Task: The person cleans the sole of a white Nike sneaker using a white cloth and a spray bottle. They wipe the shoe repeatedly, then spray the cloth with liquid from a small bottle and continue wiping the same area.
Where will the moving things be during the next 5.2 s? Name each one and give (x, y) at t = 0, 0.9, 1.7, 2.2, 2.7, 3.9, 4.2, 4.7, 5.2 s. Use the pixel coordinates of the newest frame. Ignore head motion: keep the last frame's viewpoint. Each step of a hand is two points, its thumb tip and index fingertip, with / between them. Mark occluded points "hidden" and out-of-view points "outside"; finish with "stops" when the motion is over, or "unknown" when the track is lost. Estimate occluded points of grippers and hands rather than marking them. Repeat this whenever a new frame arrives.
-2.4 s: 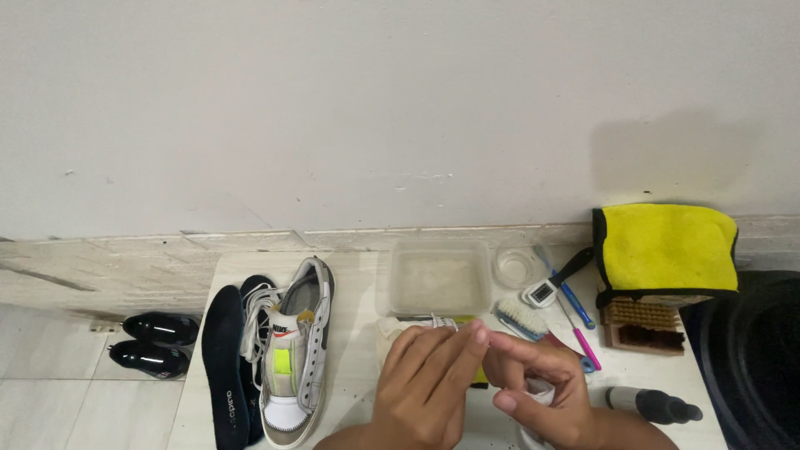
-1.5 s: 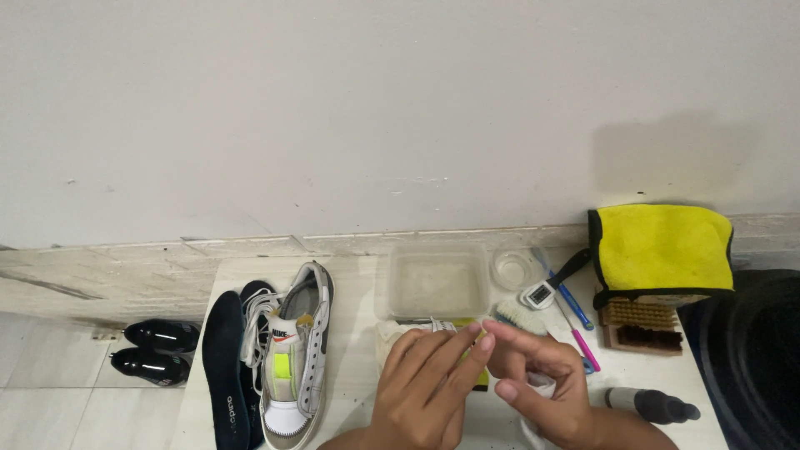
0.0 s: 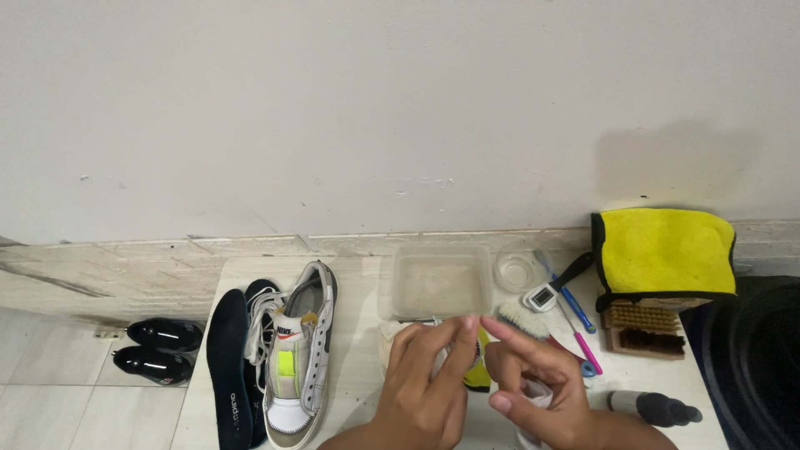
small spray bottle with black top: (651, 408) (651, 408) (651, 408) (651, 408) (651, 408) (651, 408) (651, 408) (606, 408) (534, 387)
white cloth: (536, 402) (533, 394) (515, 385) (505, 380) (487, 359) (506, 369) (486, 364) (478, 366) (476, 378)
small round white container: (440, 363) (453, 374) (441, 359) (442, 370) (435, 377) (437, 365) (433, 360) (433, 385) (428, 387)
left hand: (452, 364)/(471, 325) (469, 366)/(462, 321) (466, 359)/(436, 296) (460, 352)/(476, 328) (492, 378)/(469, 344) (483, 374)/(469, 370) (472, 363)/(464, 362) (469, 362)/(457, 377) (466, 362)/(446, 383)
right hand: (495, 397)/(489, 315) (482, 388)/(489, 315) (482, 362)/(470, 345) (524, 344)/(538, 321) (510, 336)/(510, 328) (654, 391)/(664, 379) (637, 408)/(736, 405) (565, 387)/(595, 365) (501, 361)/(518, 325)

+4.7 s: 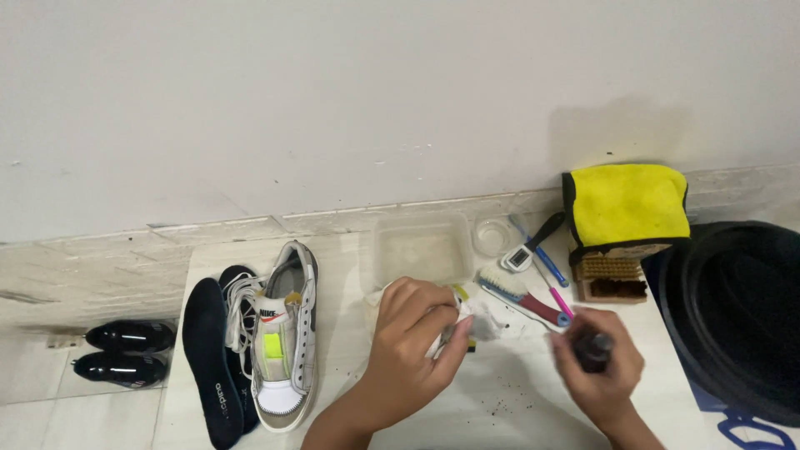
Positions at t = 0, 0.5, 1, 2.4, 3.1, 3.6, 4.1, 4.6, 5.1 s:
small spray bottle with black top: (591, 349) (529, 336) (539, 347) (492, 322) (492, 321) (573, 259) (554, 270) (547, 267) (547, 267)
white cloth: (476, 320) (476, 332) (469, 325) (464, 322) (466, 321) (468, 311) (474, 315) (471, 318) (462, 306)
small round white container: (434, 344) (429, 346) (426, 338) (428, 343) (430, 342) (432, 336) (438, 336) (433, 337) (421, 323)
left hand: (467, 317)/(456, 333) (465, 318)/(446, 340) (455, 309)/(438, 335) (453, 310)/(440, 335) (453, 310)/(439, 336) (456, 306)/(442, 332) (463, 305)/(449, 330) (459, 307)/(442, 334) (440, 302)/(440, 286)
right hand: (551, 335)/(578, 311) (494, 316)/(507, 280) (535, 293)/(513, 293) (489, 333)/(481, 309) (493, 337)/(484, 313) (575, 265)/(595, 244) (547, 275)/(563, 257) (535, 295)/(546, 276) (473, 309)/(478, 301)

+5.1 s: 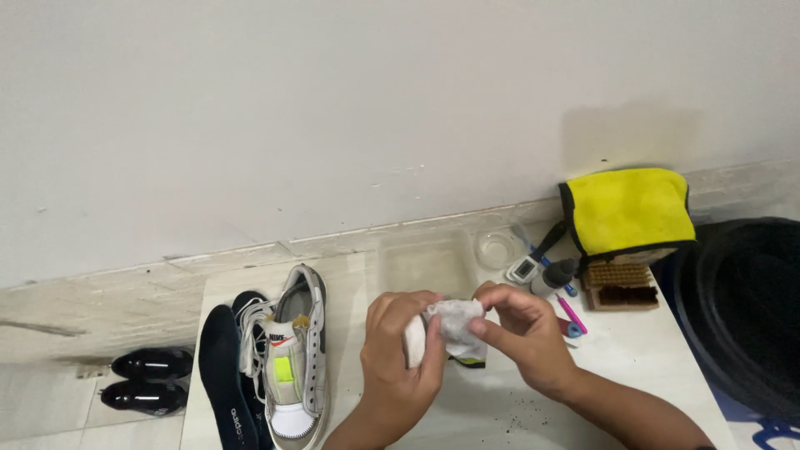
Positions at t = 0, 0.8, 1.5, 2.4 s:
white cloth: (458, 323) (458, 335) (466, 342) (457, 341)
small round white container: (415, 341) (417, 353) (414, 328) (448, 340)
left hand: (434, 320)/(431, 304) (435, 322)/(443, 327) (440, 328)/(427, 300) (466, 349)/(466, 284)
right hand: (471, 324)/(475, 315) (459, 336)/(467, 334) (465, 319)/(465, 320) (477, 337)/(468, 343)

